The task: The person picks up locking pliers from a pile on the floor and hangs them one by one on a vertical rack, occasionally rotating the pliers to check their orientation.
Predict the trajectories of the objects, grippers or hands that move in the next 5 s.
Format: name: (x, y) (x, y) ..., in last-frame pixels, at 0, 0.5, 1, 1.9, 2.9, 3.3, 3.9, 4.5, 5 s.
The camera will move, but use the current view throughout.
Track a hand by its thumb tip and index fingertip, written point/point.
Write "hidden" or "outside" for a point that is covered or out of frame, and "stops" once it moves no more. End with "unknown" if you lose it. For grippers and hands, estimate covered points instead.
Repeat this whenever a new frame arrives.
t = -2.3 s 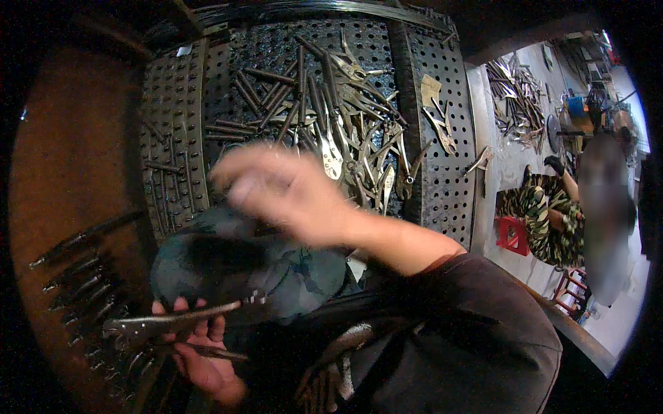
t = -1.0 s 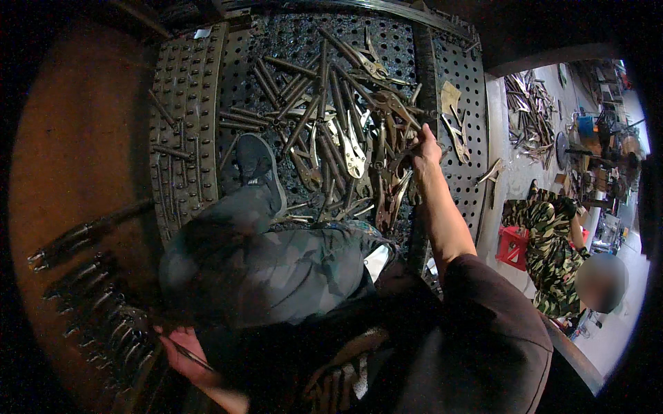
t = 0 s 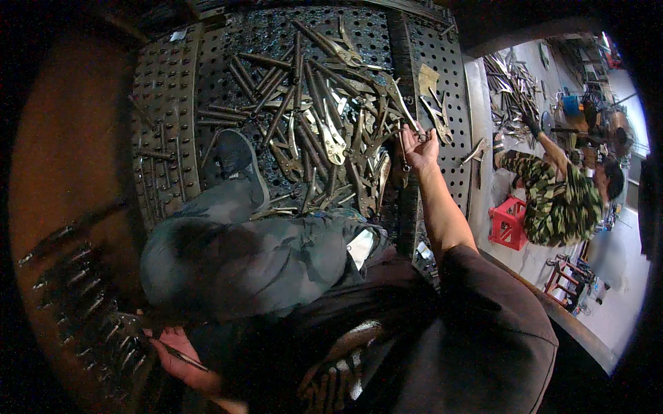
shiny long-handled locking pliers: (399, 100) (396, 100) (365, 91) stops
right hand: (434, 129)/(414, 122) (436, 133)/(421, 131) (380, 130)/(383, 116) (359, 102)/(361, 93) (310, 103)/(328, 104) (317, 110)/(331, 115) (285, 152)/(295, 140) (310, 144)/(316, 149) (311, 152)/(319, 149)

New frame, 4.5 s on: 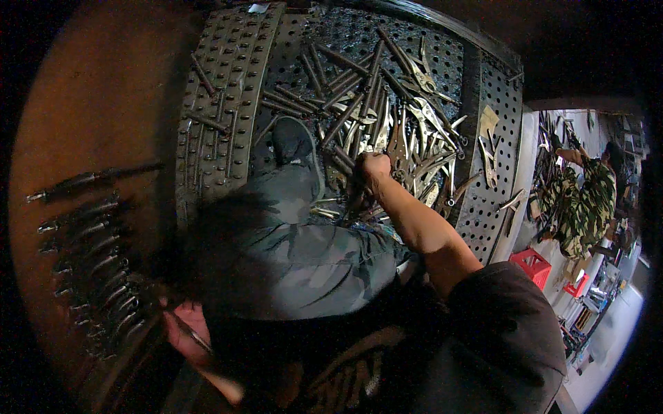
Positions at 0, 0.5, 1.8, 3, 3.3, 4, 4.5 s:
silver locking pliers with eye bolt: (166, 298) (169, 296) (175, 318) (162, 385) (163, 374) (161, 359) (164, 369)
bright wide-jaw locking pliers: (381, 135) hidden (382, 157) stops
left hand: (164, 314)/(165, 292) (163, 313)/(161, 293) (161, 327)/(158, 297) (152, 363)/(151, 332) (150, 362)/(151, 334) (150, 367)/(158, 341) (152, 361)/(165, 338)
right hand: (366, 153)/(370, 159) (365, 161)/(373, 160) (395, 170)/(398, 167) (235, 368)/(207, 341) (234, 367)/(209, 339) (230, 356)/(237, 337) (234, 368)/(238, 346)

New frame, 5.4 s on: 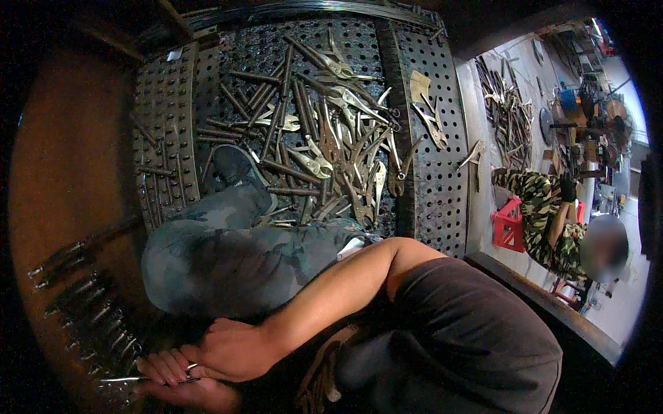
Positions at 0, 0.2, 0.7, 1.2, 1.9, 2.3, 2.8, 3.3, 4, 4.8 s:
silver locking pliers with eye bolt: (145, 381) (131, 373) (124, 378) (137, 287) (304, 144) (289, 144) (287, 197) (279, 198) stops
dark tarnished locking pliers: hidden hidden hidden hidden hidden hidden (346, 171) (335, 163) (318, 150) (335, 148)
left hand: (145, 383)/(157, 369) (146, 375)/(159, 360) (158, 372)/(172, 357) (171, 365)/(150, 328) (148, 316)/(145, 306) (156, 314)/(153, 305) (157, 317)/(154, 306) (163, 329)/(157, 319) (167, 334)/(164, 325) (168, 333)/(165, 323)
right hand: (205, 378)/(204, 360) (199, 370)/(196, 350) (214, 381)/(212, 356) (230, 304)/(238, 289) (306, 161)/(310, 173) (296, 183)/(308, 189) (318, 215)/(327, 211) (348, 146)/(377, 140) (329, 137)/(332, 134) (354, 131)/(354, 126)

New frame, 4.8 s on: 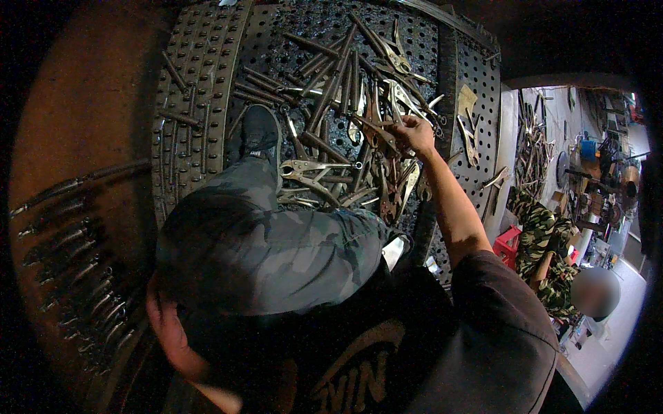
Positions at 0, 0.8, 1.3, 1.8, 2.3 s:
dark tarnished locking pliers: (381, 138) (379, 163) stops
left hand: (158, 298)/(156, 285) (155, 290)/(147, 276) (154, 289)/(147, 273) (158, 278)/(150, 263) (146, 281)/(143, 269)
right hand: (397, 126)/(397, 122) (399, 133)/(422, 133) (386, 141)/(397, 135) (372, 152)/(379, 143) (382, 165)/(382, 150)

